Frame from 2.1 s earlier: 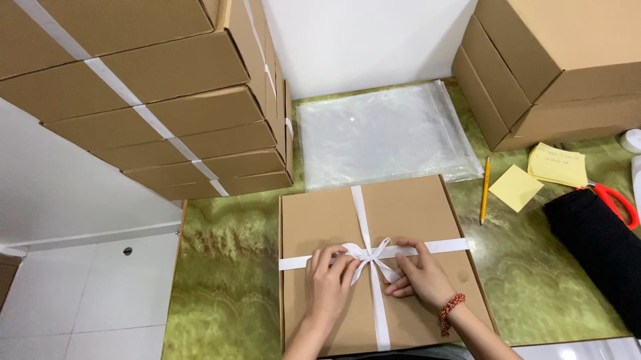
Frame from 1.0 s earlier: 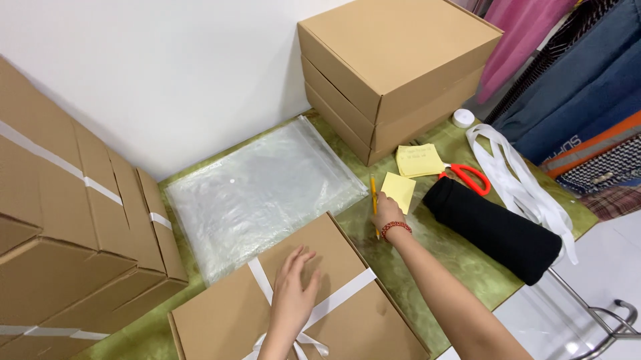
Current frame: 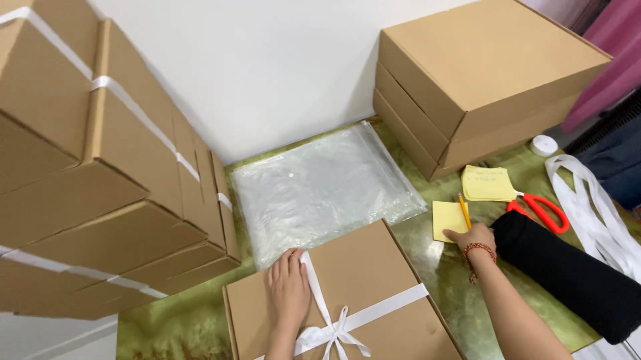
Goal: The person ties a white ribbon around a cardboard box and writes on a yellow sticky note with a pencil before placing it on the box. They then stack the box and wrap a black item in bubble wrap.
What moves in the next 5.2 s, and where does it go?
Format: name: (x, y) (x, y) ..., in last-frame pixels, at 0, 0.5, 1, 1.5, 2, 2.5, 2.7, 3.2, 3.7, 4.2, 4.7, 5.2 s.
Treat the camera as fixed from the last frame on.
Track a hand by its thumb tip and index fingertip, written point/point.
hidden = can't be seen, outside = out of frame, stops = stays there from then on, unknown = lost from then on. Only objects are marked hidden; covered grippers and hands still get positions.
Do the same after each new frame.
yellow pencil: (467, 218) (454, 244) (403, 219) (379, 230) (379, 241) (373, 235) (371, 235) (371, 236) (370, 236) (373, 236) (377, 237) (380, 232)
yellow sticky note: (450, 221) (430, 226) (368, 256) (359, 265) (356, 275) stops
left hand: (303, 266)/(302, 251) (351, 256)/(350, 244) (344, 256)/(348, 261) (338, 277)/(310, 242) (345, 285)/(315, 248) stops
right hand: (442, 231)/(467, 236) (438, 248)/(447, 251) (393, 245)/(395, 228) (375, 249)/(382, 239) (342, 239)/(337, 244) (347, 247)/(355, 258) (349, 251)/(355, 259) (347, 248)/(352, 261) (347, 251)/(352, 261) (349, 250)/(354, 261) (352, 249)/(357, 260) (356, 245)/(360, 255)

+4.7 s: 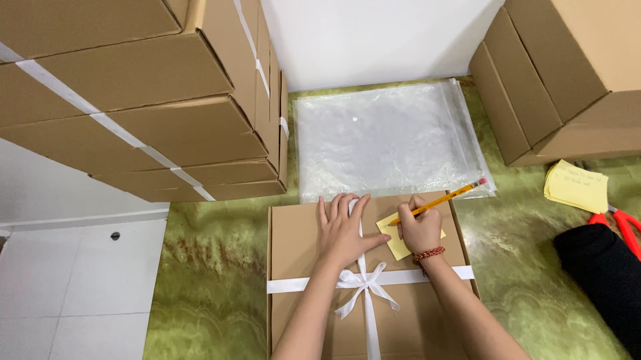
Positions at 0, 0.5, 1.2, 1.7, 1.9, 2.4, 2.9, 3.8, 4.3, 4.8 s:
yellow pencil: (438, 202) (442, 198) (445, 196) (446, 195) (444, 193) (446, 193) (449, 192) (450, 192) (448, 195) (457, 194)
right hand: (403, 207)/(407, 219) (409, 204)/(411, 216) (410, 202)/(412, 214) (412, 201)/(413, 212) (410, 204)/(412, 214) (414, 203)/(415, 214) (416, 201)/(418, 212) (418, 200)/(421, 211) (414, 200)/(416, 213) (421, 199)/(423, 211)

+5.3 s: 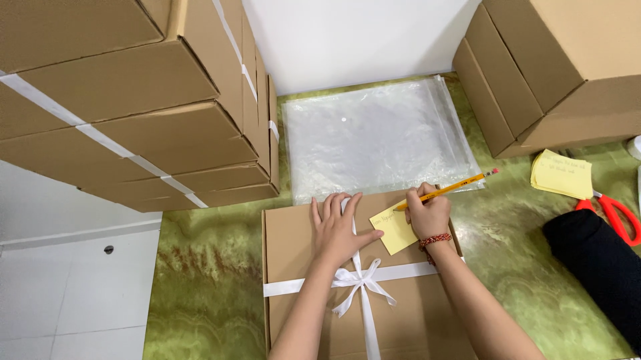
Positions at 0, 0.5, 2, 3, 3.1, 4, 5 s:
yellow pencil: (447, 190) (447, 186) (453, 187) (458, 185) (460, 185) (464, 188) (470, 190)
right hand: (414, 192)/(415, 205) (414, 194)/(416, 205) (413, 190)/(418, 205) (423, 191)/(424, 203) (424, 190)/(425, 202) (427, 188)/(427, 202) (433, 187)/(432, 202)

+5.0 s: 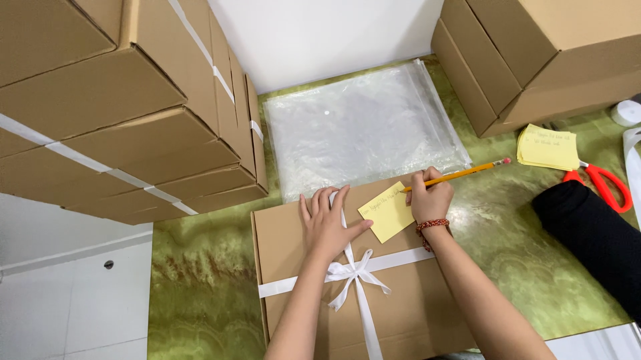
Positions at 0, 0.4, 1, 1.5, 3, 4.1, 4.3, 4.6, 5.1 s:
yellow pencil: (456, 175) (465, 174) (410, 190) (411, 191) (420, 185) (415, 184) (416, 185) stops
left hand: (371, 224)/(347, 186) (370, 223)/(346, 186) (357, 212)/(345, 189) (356, 212)/(345, 190) (358, 213)/(345, 189) (364, 215)/(346, 187) stops
right hand: (419, 175)/(419, 190) (416, 158)/(416, 178) (379, 197)/(384, 211) (378, 198)/(384, 211) (374, 194)/(385, 204) (384, 195)/(390, 205) (382, 195)/(389, 207) (388, 197)/(393, 208) (388, 195)/(392, 206)

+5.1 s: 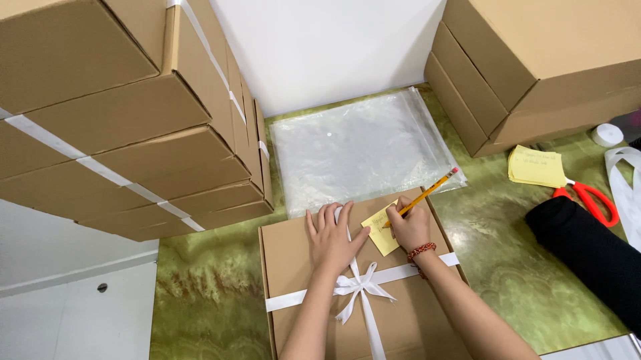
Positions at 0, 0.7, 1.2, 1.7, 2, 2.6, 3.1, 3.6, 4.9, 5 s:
yellow pencil: (421, 197) (434, 189) (456, 182) (452, 181) (452, 177) (447, 181) (444, 181) (458, 183) (453, 188) (454, 187)
right hand: (391, 210)/(395, 220) (392, 210)/(397, 219) (398, 201)/(401, 211) (398, 203)/(402, 213) (400, 203)/(403, 211) (403, 201)/(406, 211) (403, 201)/(405, 210) (401, 197)/(403, 210) (414, 197)/(414, 208) (416, 197)/(416, 207)

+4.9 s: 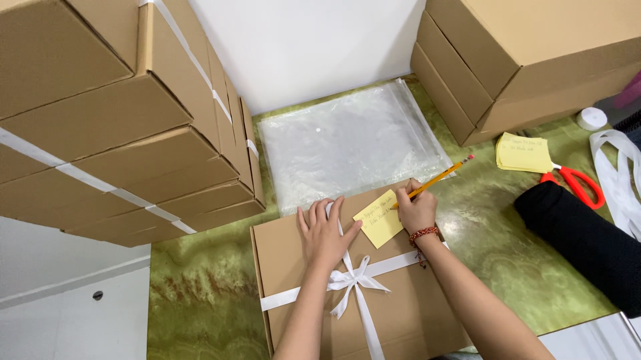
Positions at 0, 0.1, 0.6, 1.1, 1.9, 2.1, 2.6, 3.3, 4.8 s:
yellow pencil: (432, 182) (433, 181) (439, 186) (465, 191) (499, 229) (545, 263) stops
yellow sticky note: (382, 219) (382, 219) (383, 219) (380, 217) (379, 213) (379, 214) (384, 213) (381, 206) (388, 211)
blank yellow sticky note pad: hidden hidden hidden hidden hidden hidden hidden (399, 222) (508, 185)
left hand: (360, 223)/(341, 199) (359, 224)/(341, 199) (359, 224)/(341, 200) (354, 221)/(341, 199) (394, 232)/(385, 226) (390, 226)/(385, 221) (381, 219)/(379, 224) (390, 224)/(390, 220) (390, 223)/(396, 228)
right hand: (404, 191)/(404, 201) (405, 190)/(406, 200) (405, 191)/(406, 200) (424, 180)/(423, 192) (453, 200)/(450, 191) (428, 200)/(425, 188) (393, 212)/(396, 201) (397, 208)/(396, 205) (456, 176)/(455, 170)

